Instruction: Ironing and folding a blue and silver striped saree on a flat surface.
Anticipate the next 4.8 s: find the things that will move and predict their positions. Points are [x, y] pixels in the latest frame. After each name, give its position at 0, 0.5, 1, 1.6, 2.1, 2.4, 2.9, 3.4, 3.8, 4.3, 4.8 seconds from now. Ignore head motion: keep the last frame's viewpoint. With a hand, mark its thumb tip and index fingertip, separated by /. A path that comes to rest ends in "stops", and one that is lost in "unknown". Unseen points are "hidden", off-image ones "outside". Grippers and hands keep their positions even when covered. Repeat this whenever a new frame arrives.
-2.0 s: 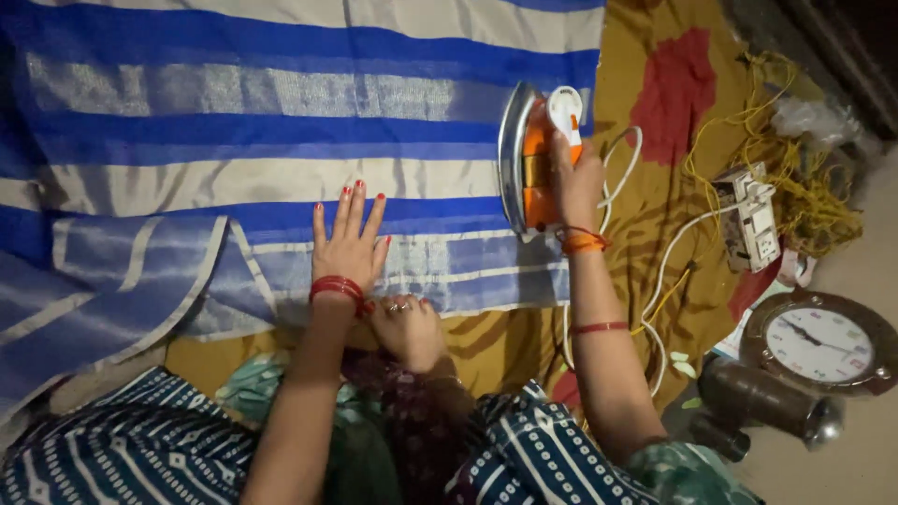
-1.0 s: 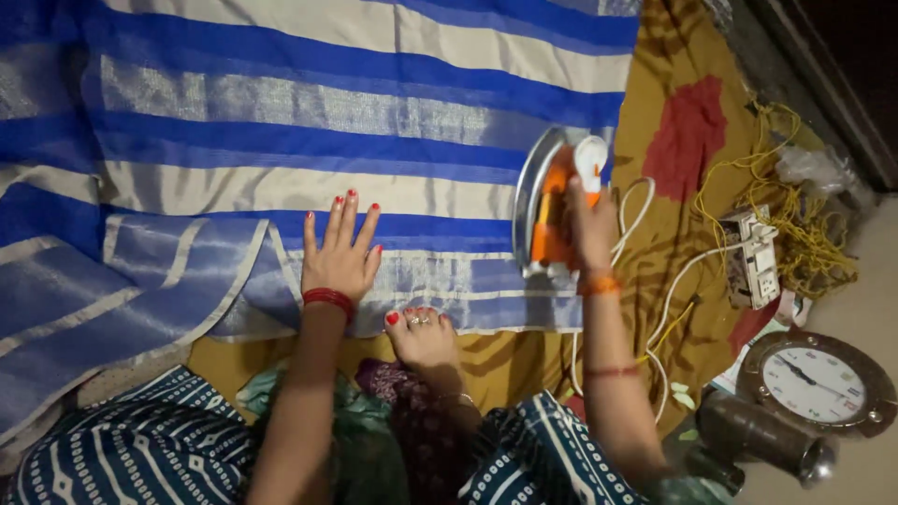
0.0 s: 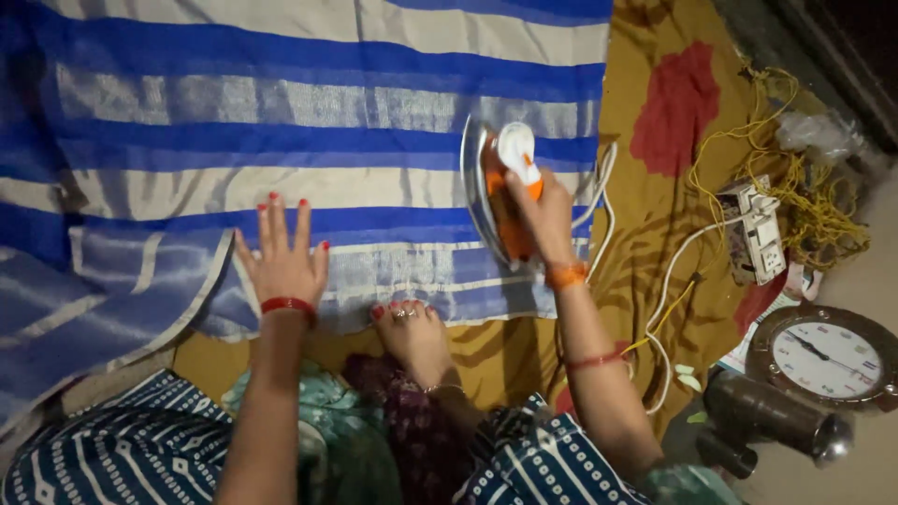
orange and white electric iron: [501, 189] [506, 182] [526, 197] [561, 152] [544, 220] [549, 203] [537, 192] [504, 213] [501, 151] [487, 172] [498, 71]
left hand: [326, 244]/[307, 200] [318, 246]/[294, 203] [318, 246]/[297, 202] [317, 249]/[295, 206] [316, 246]/[296, 201] [316, 247]/[296, 203] [319, 247]/[299, 203] [319, 249]/[299, 204] [320, 247]/[300, 204] [432, 219]/[424, 175] [430, 218]/[421, 174]
right hand: [511, 177]/[523, 177] [517, 172]/[532, 173] [538, 180]/[549, 182] [576, 126]/[586, 137] [557, 203]/[567, 204] [560, 188]/[580, 192] [546, 176]/[556, 177] [512, 209]/[531, 211] [508, 135]/[525, 137] [494, 168]/[518, 171] [505, 35]/[531, 46]

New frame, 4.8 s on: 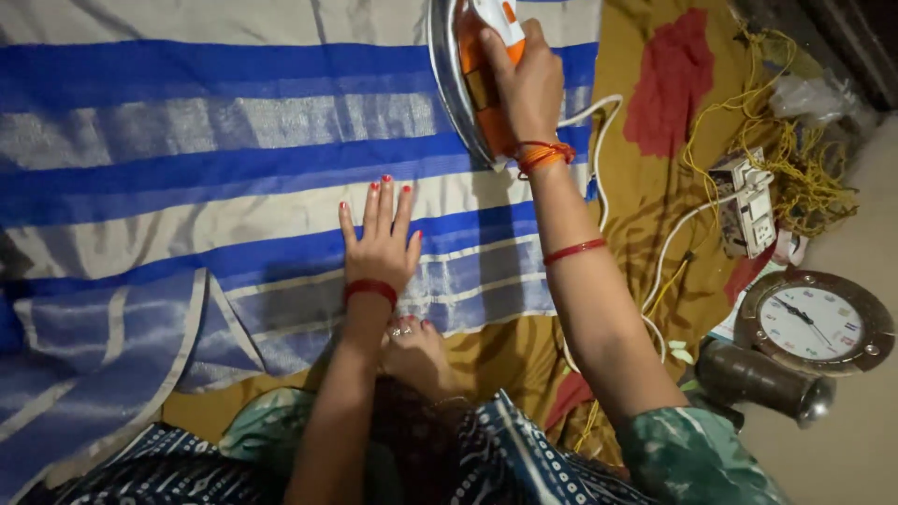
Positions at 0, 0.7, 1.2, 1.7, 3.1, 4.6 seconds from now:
orange and white electric iron: [480, 73] [512, 104] [534, 111] [563, 110] [490, 99] [367, 196]
left hand: [417, 235]/[404, 190] [418, 236]/[405, 190] [417, 239]/[405, 193] [420, 236]/[407, 192] [329, 211]/[305, 164] [253, 234]/[214, 192]
right hand: [485, 34]/[515, 41] [523, 79]/[548, 85] [550, 84]/[570, 91] [581, 79]/[603, 94] [499, 68]/[518, 73] [368, 194]/[400, 178]

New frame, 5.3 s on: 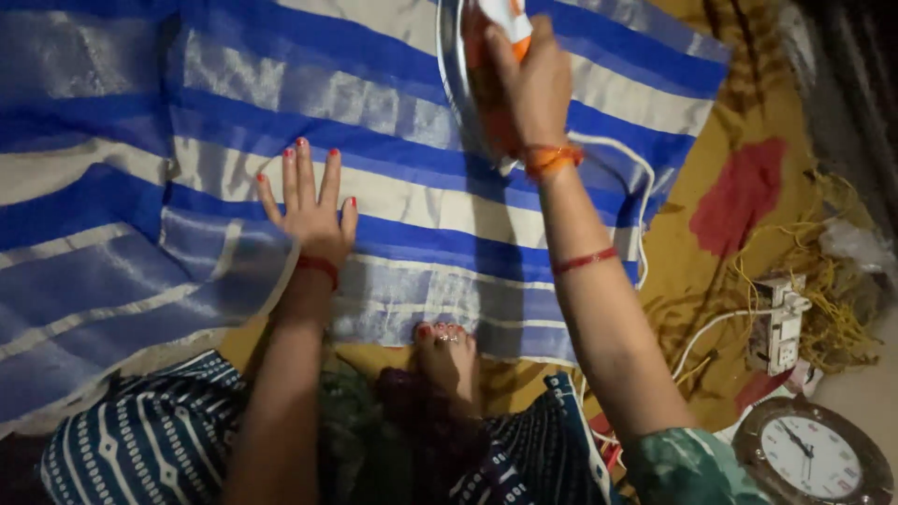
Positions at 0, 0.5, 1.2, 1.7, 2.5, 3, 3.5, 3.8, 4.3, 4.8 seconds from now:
orange and white electric iron: [485, 73] [476, 152] [473, 63] [403, 116] [414, 119] [399, 178] [407, 165] [424, 264] [431, 231] [445, 286]
left hand: [351, 202]/[333, 154] [349, 200]/[332, 155] [354, 203]/[336, 159] [330, 213]/[311, 169] [334, 215]/[311, 167] [331, 284]/[299, 243] [336, 285]/[301, 246] [347, 285]/[307, 246] [359, 310]/[315, 247] [354, 327]/[319, 252]
right hand: [490, 38]/[521, 39] [482, 144]/[513, 146] [470, 27]/[502, 14] [401, 106]/[437, 90] [408, 112]/[446, 97] [402, 179]/[433, 160] [403, 151]/[438, 140] [421, 263]/[441, 240] [426, 212]/[439, 208] [447, 268]/[450, 262]

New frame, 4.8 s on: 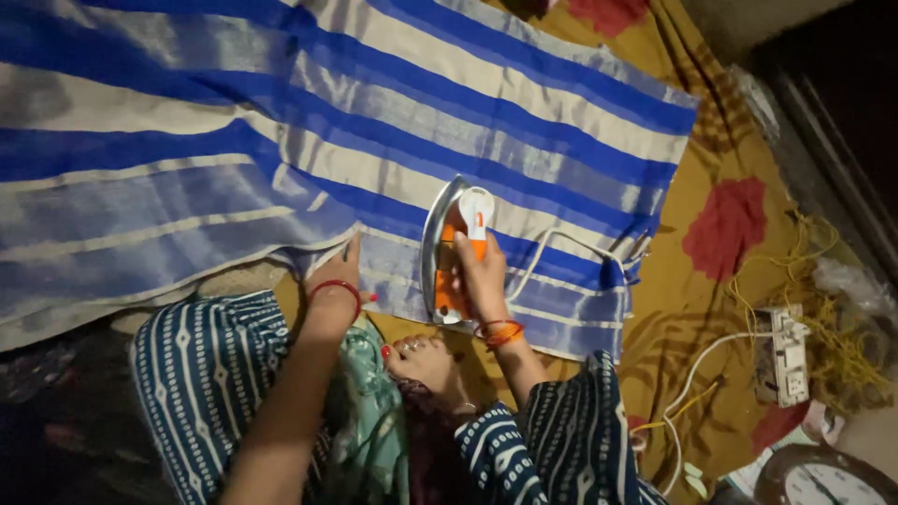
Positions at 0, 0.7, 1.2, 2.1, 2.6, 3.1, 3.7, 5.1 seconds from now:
orange and white electric iron: [456, 252] [456, 242] [443, 205] [392, 215] [406, 269] [414, 279] [399, 237] [435, 235]
left hand: [372, 302]/[351, 232] [372, 308]/[351, 226] [373, 308]/[352, 228] [366, 301]/[347, 238] [362, 294]/[334, 239] stops
right hand: [458, 234]/[461, 235] [458, 227]/[468, 224] [443, 191]/[462, 185] [393, 219]/[401, 189] [412, 282]/[407, 247] [422, 292]/[416, 259] [408, 249]/[405, 217] [429, 227]/[445, 207]

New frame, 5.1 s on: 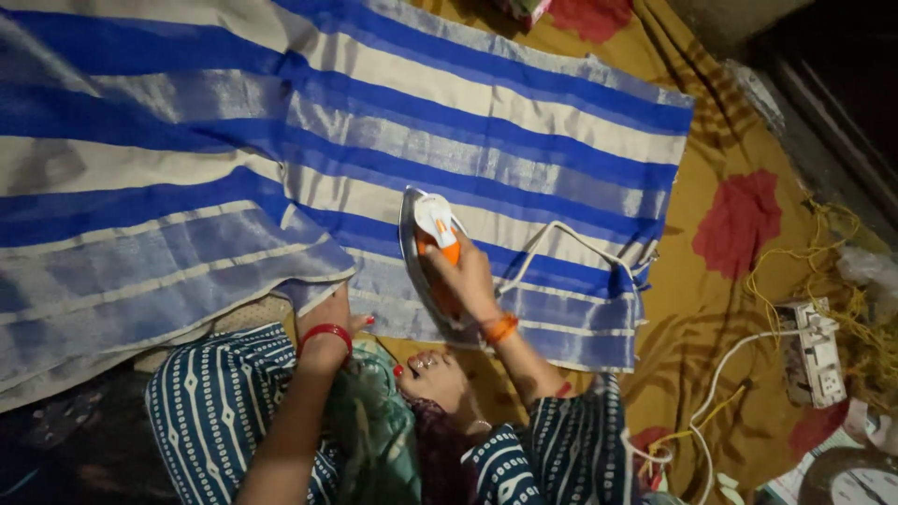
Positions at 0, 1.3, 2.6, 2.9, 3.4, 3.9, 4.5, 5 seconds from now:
orange and white electric iron: [436, 255] [479, 228] [524, 247] [550, 221] [586, 303] [604, 241] [612, 228] [568, 279]
left hand: [370, 320]/[340, 268] [411, 292]/[399, 252] [440, 268]/[428, 229] [441, 267]/[430, 228] [437, 268]/[426, 229] [431, 268]/[420, 230] [417, 265]/[405, 229] [418, 266]/[405, 231]
right hand: [429, 249]/[445, 228] [480, 219]/[489, 217] [531, 254]/[551, 258] [557, 219]/[572, 226] [595, 306]/[606, 313] [615, 230]/[629, 233] [626, 214]/[641, 218] [577, 274]/[591, 278]

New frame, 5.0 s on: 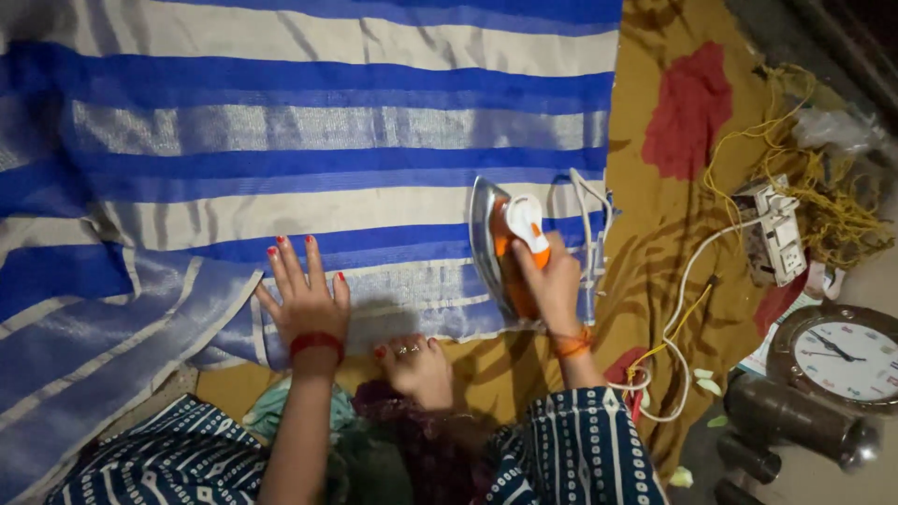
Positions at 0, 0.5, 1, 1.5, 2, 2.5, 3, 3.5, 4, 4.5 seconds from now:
orange and white electric iron: [509, 247] [503, 171] [448, 227] [398, 142] [390, 222] [348, 159] [373, 281] [308, 255] [332, 276] [341, 267]
left hand: [336, 278]/[306, 241] [334, 278]/[304, 238] [304, 283]/[272, 245] [303, 285]/[271, 247] [301, 284]/[271, 245] [305, 284]/[274, 248] [266, 301]/[234, 268] [261, 303]/[231, 268] [263, 300]/[233, 265] [279, 290]/[242, 263]
right hand: [518, 241]/[535, 238] [511, 157]/[528, 155] [460, 237]/[474, 216] [398, 133]/[429, 125] [388, 229]/[405, 198] [338, 152]/[373, 137] [370, 309]/[389, 284] [297, 280]/[306, 235] [333, 300]/[348, 271] [330, 285]/[347, 251]

